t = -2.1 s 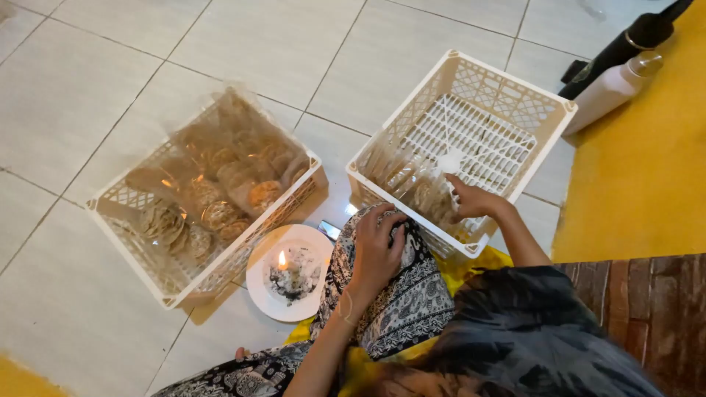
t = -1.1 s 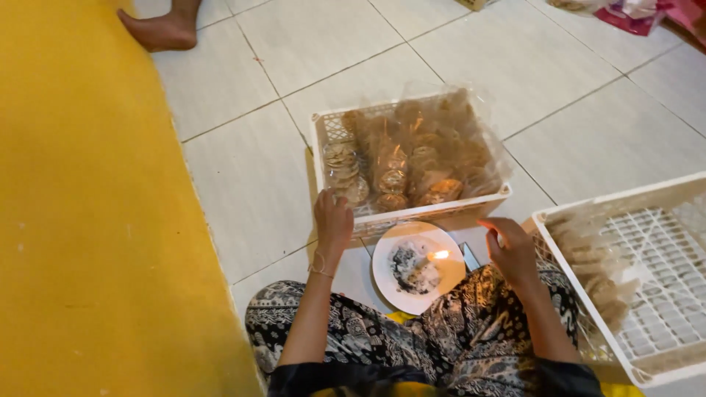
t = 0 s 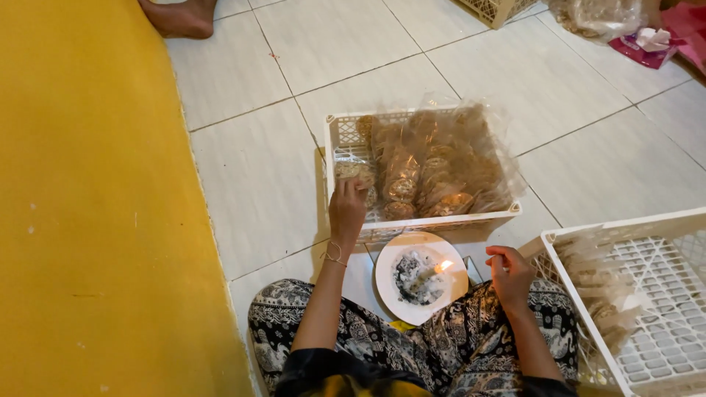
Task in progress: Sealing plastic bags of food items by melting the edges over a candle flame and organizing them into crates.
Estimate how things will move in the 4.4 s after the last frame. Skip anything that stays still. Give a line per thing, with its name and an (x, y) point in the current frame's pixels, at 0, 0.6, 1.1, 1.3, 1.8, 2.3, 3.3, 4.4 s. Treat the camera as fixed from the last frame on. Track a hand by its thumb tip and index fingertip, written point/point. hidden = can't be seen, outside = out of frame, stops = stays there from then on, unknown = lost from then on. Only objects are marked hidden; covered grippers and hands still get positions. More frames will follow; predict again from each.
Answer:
clear plastic bag of round crackers: (353, 179) (395, 269) (510, 342) (575, 337) (595, 287) (603, 282) (564, 351) (564, 382)
left hand: (364, 187)/(361, 185) (415, 250)/(426, 247) (552, 348)/(550, 291) (596, 365)/(555, 286) outside outside (567, 377)/(548, 351) (553, 396)/(547, 371)
right hand: (499, 253)/(487, 248) (466, 284)/(480, 258) (513, 362)/(515, 331) (584, 344)/(594, 322) (618, 300)/(622, 282) (639, 287)/(640, 272) (627, 342)/(616, 337) (642, 363)/(632, 356)

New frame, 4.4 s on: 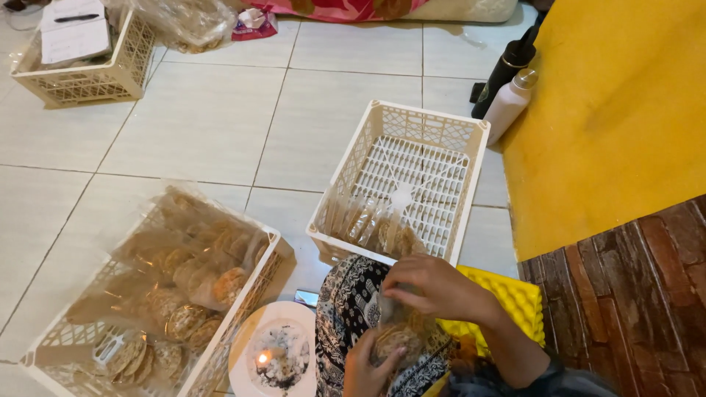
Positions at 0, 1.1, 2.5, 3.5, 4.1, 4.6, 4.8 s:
clear plastic bag of round crackers: (395, 334) (376, 322) (378, 301) (379, 302) (375, 305) (374, 317) (371, 325)
left hand: (402, 347)/(390, 328) (342, 340)/(347, 329) (351, 321)/(348, 313) (355, 325)/(350, 316) (354, 327)/(346, 313) (343, 338)/(341, 325) (347, 342)/(342, 334)
right hand: (388, 296)/(383, 295) (395, 315)/(375, 280) (408, 274)/(394, 272) (406, 273)/(401, 273) (408, 277)/(397, 273) (395, 309)/(384, 278) (396, 308)/(384, 292)

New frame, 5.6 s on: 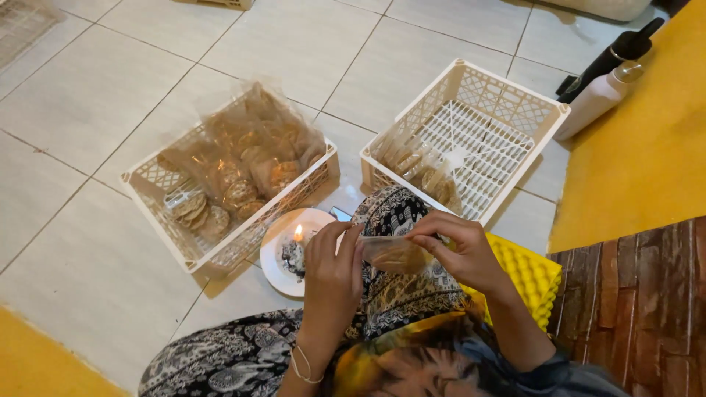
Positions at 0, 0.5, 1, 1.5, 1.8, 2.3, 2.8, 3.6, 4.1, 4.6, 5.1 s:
clear plastic bag of round crackers: (394, 255) (385, 303) (379, 312) (366, 297) (369, 279) (366, 242) (357, 242) (354, 259) stops
left hand: (359, 245)/(360, 229) (370, 284)/(372, 279) (354, 284)/(360, 286) (348, 282)/(355, 289) (354, 263)/(356, 272) (354, 232)/(354, 234) (349, 235)/(347, 239) (344, 242)/(348, 247) (346, 243)/(351, 245) (344, 244)/(344, 250) (333, 253)/(333, 257)
right hand: (414, 239)/(405, 236) (389, 271)/(379, 276) (385, 278)/(369, 274) (383, 265)/(363, 257) (379, 255)/(370, 252) (370, 223)/(362, 221) (365, 224)/(360, 224) (360, 239)/(351, 235) (359, 236)/(353, 237) (360, 229)/(356, 234) (364, 223)/(359, 228)

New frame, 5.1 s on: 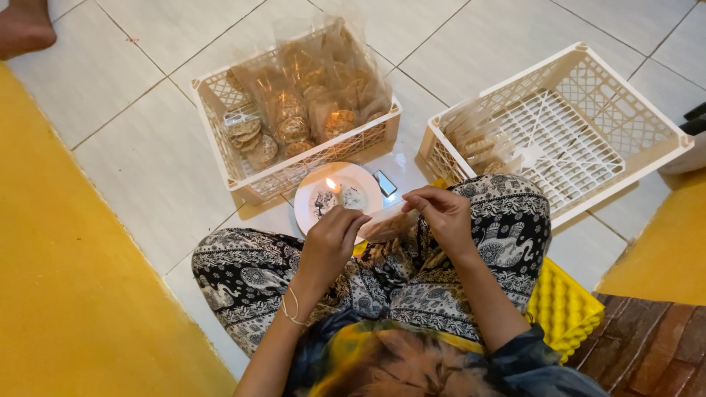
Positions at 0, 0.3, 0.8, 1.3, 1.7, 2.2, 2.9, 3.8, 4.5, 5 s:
left hand: (367, 217)/(366, 221) (360, 222)/(359, 225) (386, 211)/(381, 204) (386, 213)/(385, 219) (387, 209)/(390, 220) (388, 214)/(390, 219) (366, 218)/(369, 224) (386, 216)/(382, 220) (378, 210)/(382, 229) (371, 213)/(375, 231)
right hand: (408, 197)/(402, 200) (408, 199)/(400, 202) (399, 203)/(392, 207) (403, 203)/(395, 210) (404, 201)/(393, 211) (397, 207)/(389, 211) (407, 202)/(400, 208) (396, 209)/(388, 213) (386, 225)/(382, 210) (382, 227)/(381, 201)

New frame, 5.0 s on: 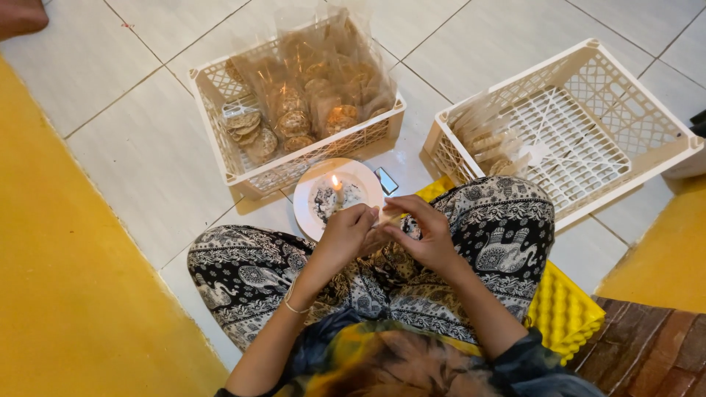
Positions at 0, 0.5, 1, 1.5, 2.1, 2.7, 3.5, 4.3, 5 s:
clear plastic bag of round crackers: (383, 227) (382, 229) (381, 233) (388, 232) (381, 229) (385, 226) (374, 229) (373, 227) (348, 252)
left hand: (372, 211)/(376, 230) (372, 208)/(377, 229) (379, 213)/(377, 237) (384, 222)/(384, 219) (370, 216)/(378, 216) (371, 216)/(376, 220) (365, 216)/(369, 221) (363, 210)/(365, 219) (346, 221)/(358, 236)
right hand: (383, 227)/(383, 200) (389, 225)/(387, 202) (385, 221)/(381, 219) (390, 220)/(386, 221) (395, 209)/(387, 205) (394, 204)/(387, 204) (391, 213)/(383, 206) (383, 212)/(376, 205) (362, 233)/(354, 227)

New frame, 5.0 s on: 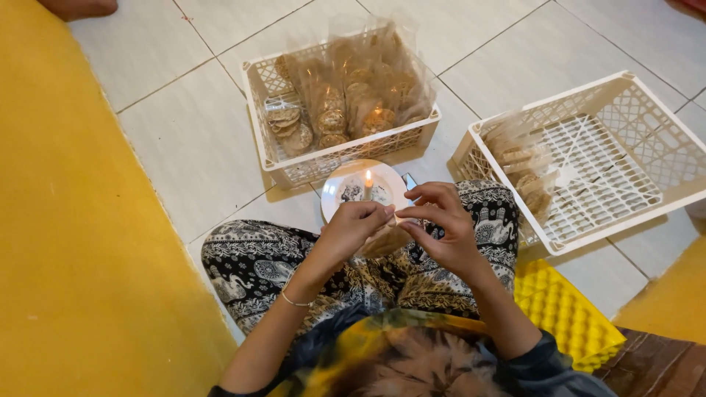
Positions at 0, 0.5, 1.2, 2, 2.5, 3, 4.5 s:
clear plastic bag of round crackers: (385, 237) (395, 236) (402, 228) (415, 229) (422, 226) (426, 223) (435, 226)
left hand: (385, 209)/(394, 225) (394, 218)/(396, 217) (393, 214)/(398, 215) (401, 206)/(404, 207) (400, 204)/(404, 204) (396, 202)/(396, 203) (427, 202)/(423, 207)
right hand: (400, 221)/(396, 213) (402, 219)/(399, 224) (415, 214)/(403, 202) (444, 193)/(433, 195) (453, 190)/(443, 192) (457, 186)/(447, 189) (446, 195)/(437, 195)

